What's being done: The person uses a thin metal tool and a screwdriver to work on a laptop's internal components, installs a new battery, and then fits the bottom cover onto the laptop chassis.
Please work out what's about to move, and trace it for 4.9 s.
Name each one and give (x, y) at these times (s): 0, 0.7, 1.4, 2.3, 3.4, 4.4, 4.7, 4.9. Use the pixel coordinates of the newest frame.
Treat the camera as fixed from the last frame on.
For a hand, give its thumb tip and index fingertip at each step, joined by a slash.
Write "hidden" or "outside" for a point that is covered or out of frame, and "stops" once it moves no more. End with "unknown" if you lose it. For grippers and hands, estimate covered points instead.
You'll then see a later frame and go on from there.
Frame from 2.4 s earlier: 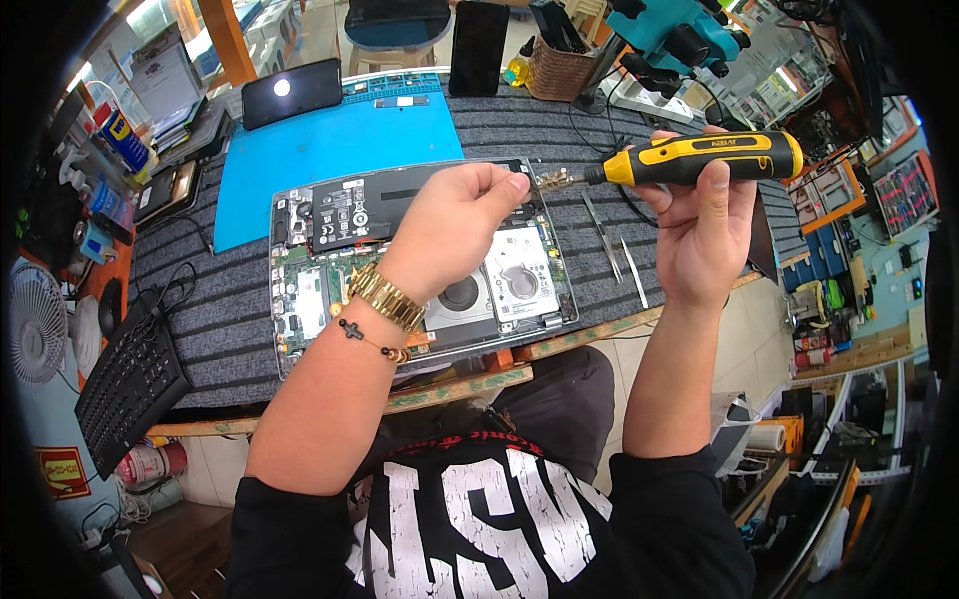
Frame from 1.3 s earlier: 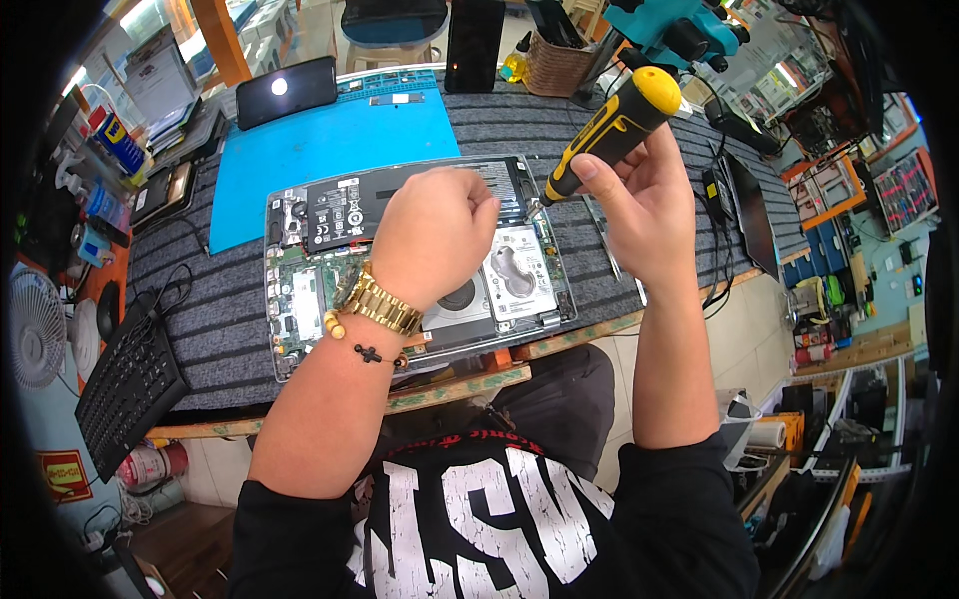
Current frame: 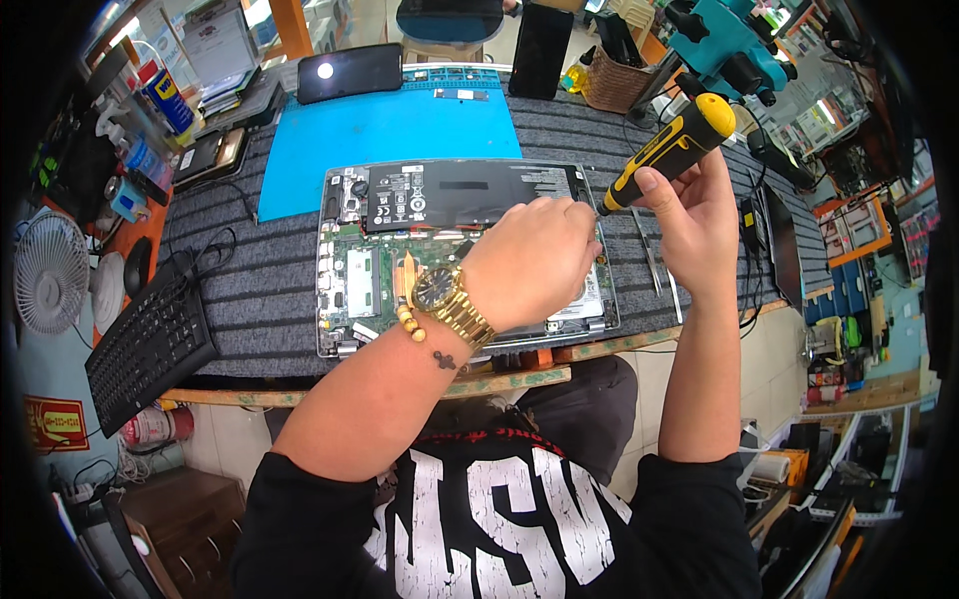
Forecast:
yellow and black electric screwdriver: (665, 154) (730, 178) (753, 189) (683, 271) (676, 280) (699, 274) (691, 273) (699, 272)
left hand: (590, 246)/(578, 240) (582, 195)/(565, 206) (604, 195)/(601, 213) (571, 165)/(552, 169) (567, 166)/(551, 175) (566, 197)/(558, 193) stops
right hand: (640, 175)/(662, 131) (753, 182)/(744, 150) (787, 203)/(770, 159) (654, 316)/(677, 230) (646, 326)/(667, 239) (689, 314)/(700, 230) (678, 308)/(691, 230) (687, 309)/(698, 230)

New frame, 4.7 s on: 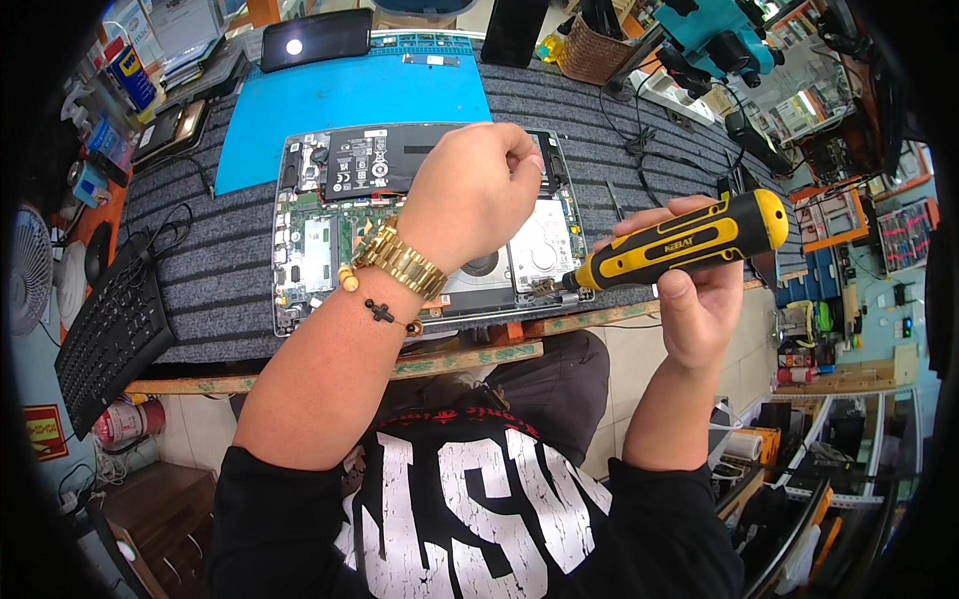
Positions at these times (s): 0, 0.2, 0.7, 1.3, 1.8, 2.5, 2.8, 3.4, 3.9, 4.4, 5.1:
yellow and black electric screwdriver: (674, 244) (683, 243) (679, 238) (661, 241) (639, 251) (682, 245) (693, 245) (713, 245) (727, 245) stops
left hand: (538, 164)/(529, 162) (538, 165)/(528, 162) (537, 166)/(528, 163) (539, 164)/(529, 164) (538, 164)/(528, 163) (552, 212)/(544, 214) (575, 269)/(573, 260) (575, 238)/(565, 237) (578, 229)/(572, 231) (579, 226)/(572, 228) (577, 218)/(569, 222)
right hand: (662, 280)/(674, 199) (672, 281)/(682, 200) (686, 262)/(682, 197) (682, 246)/(667, 211) (664, 244)/(646, 238) (714, 252)/(686, 222) (725, 256)/(702, 219) (748, 263)/(727, 220) (760, 266)/(743, 220) unknown

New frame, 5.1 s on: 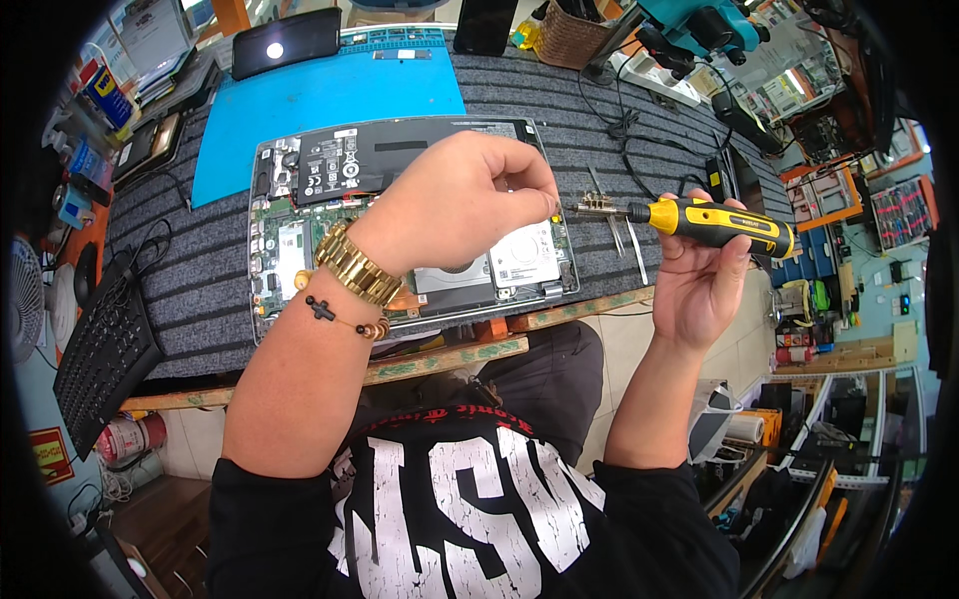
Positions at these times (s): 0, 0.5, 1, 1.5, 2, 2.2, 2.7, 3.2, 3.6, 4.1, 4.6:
yellow and black electric screwdriver: (715, 225) (714, 223) (714, 221) (714, 223) (713, 225) (715, 221) (689, 211) (674, 185) (670, 186) (668, 192) (660, 187)
left hand: (554, 207)/(547, 212) (553, 207)/(545, 210) (551, 206)/(543, 210) (550, 205)/(540, 211) (545, 207)/(533, 209) (524, 202)/(517, 194) (517, 228)/(511, 214) (514, 225)/(508, 209) (515, 216)/(509, 206) (382, 26)/(388, 24) (256, 63)/(259, 68)

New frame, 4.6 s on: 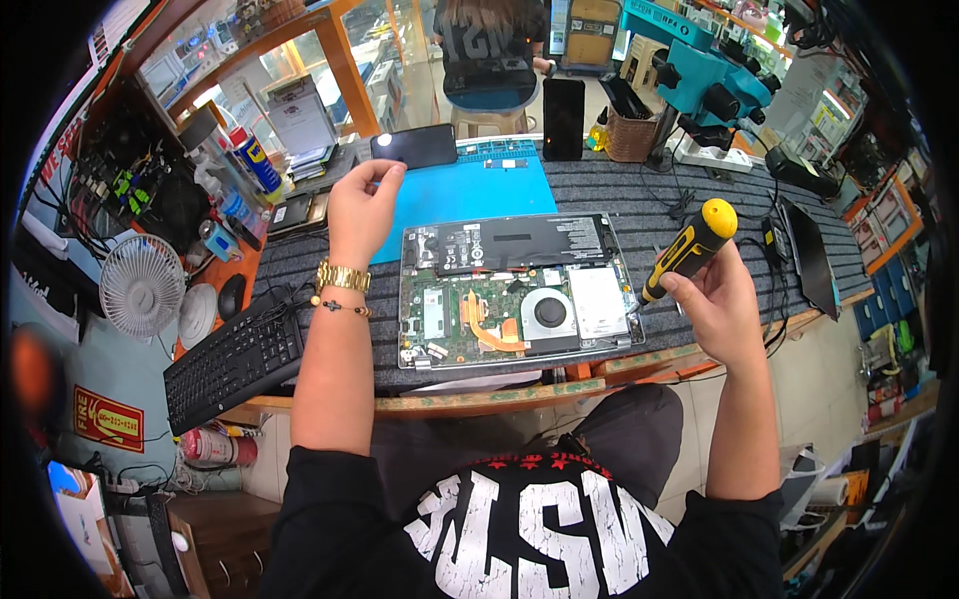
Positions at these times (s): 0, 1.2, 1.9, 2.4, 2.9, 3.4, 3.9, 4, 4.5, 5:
yellow and black electric screwdriver: (688, 252) (602, 238) stops
blue M.2 SSD with white label: (505, 163) (505, 163) (504, 139) (452, 243) (452, 254) stops
left hand: (405, 171)/(406, 174) (433, 212)/(426, 219) (406, 201)/(401, 211) (417, 234)/(404, 239) (416, 237)/(404, 243) (419, 239)/(405, 242) (424, 247)/(408, 248) stops
right hand: (670, 279)/(685, 234) (543, 176)/(544, 163) (515, 145)/(518, 142) (440, 220)/(442, 206) (440, 239)/(441, 225) (439, 243)/(439, 227) (443, 280)/(435, 229) stops

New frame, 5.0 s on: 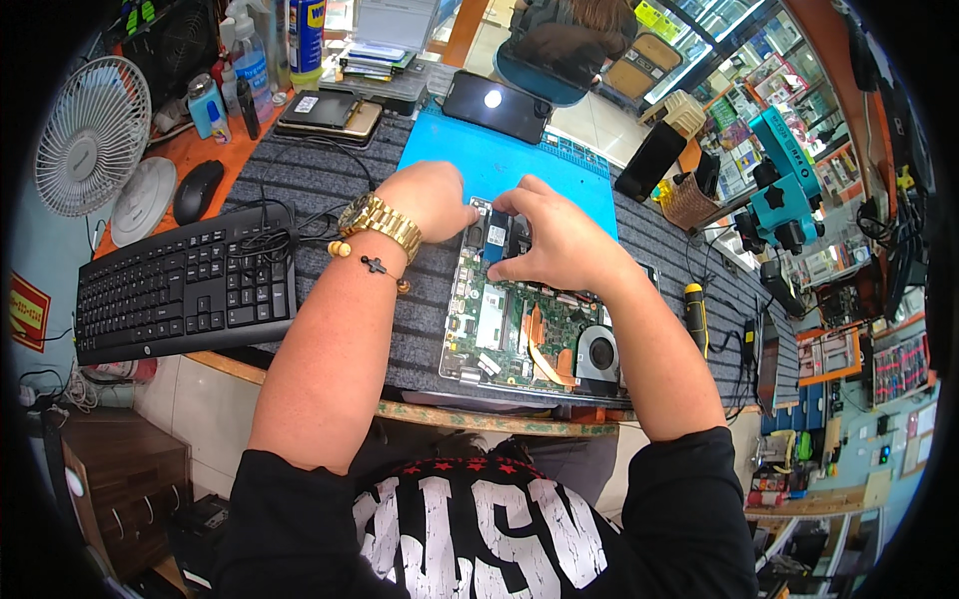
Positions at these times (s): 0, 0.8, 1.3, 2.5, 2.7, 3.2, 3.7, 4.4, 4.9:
yellow and black electric screwdriver: (695, 319) (695, 319) (695, 319) (695, 319) (695, 320) (695, 321) (705, 173) (673, 144) (649, 154)
left hand: (472, 220)/(446, 211) (472, 221)/(444, 211) (472, 221)/(444, 211) (493, 237)/(447, 220) (494, 234)/(471, 208) (490, 235)/(483, 205) (488, 235)/(477, 202) (491, 239)/(485, 218) (507, 231)/(501, 209)
right hand: (500, 276)/(501, 210) (499, 278)/(500, 211) (498, 277)/(500, 213) (531, 265)/(537, 199) (631, 262)/(647, 225) (692, 347)/(705, 340) (671, 176)/(686, 167) (653, 137)/(661, 139) (637, 146)/(630, 153)

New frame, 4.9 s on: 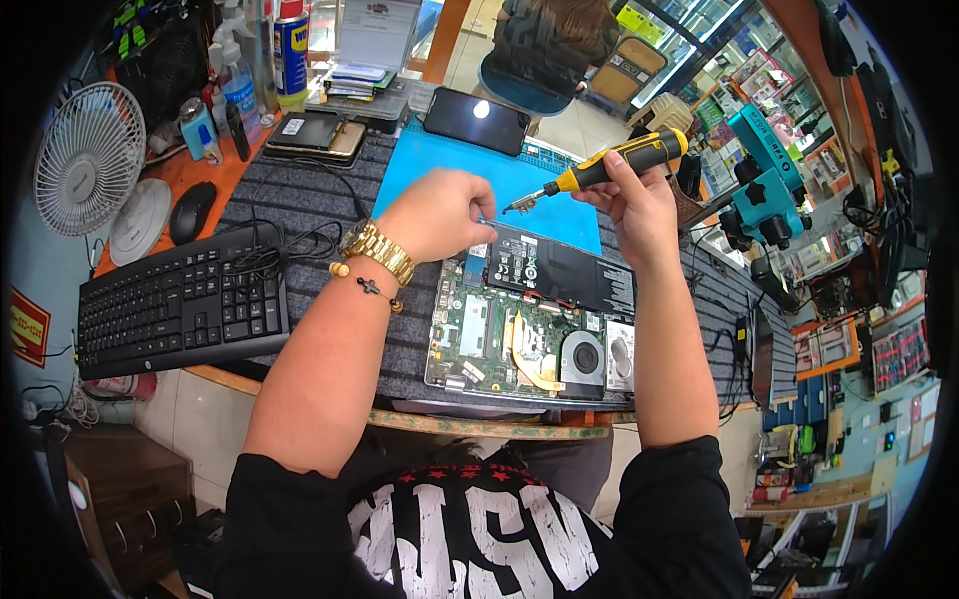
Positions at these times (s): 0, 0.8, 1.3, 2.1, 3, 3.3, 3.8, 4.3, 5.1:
yellow and black electric screwdriver: (622, 160) (620, 152) (581, 147) (546, 140) (545, 142) (547, 140) (704, 197) (690, 315) (693, 326)
left hand: (490, 242)/(484, 221) (495, 210)/(493, 198) (474, 248)/(453, 206) (473, 252)/(453, 212) (473, 250)/(453, 212) (471, 251)/(451, 213) (476, 244)/(454, 210) (472, 240)/(453, 206) (491, 231)/(475, 221)
right hand: (613, 153)/(608, 159) (606, 145)/(605, 148) (547, 161)/(565, 145) (509, 176)/(528, 135) (504, 178)/(527, 140) (508, 179)/(526, 138) (682, 205)/(685, 188) (685, 324)/(699, 315) (534, 295)/(539, 290)

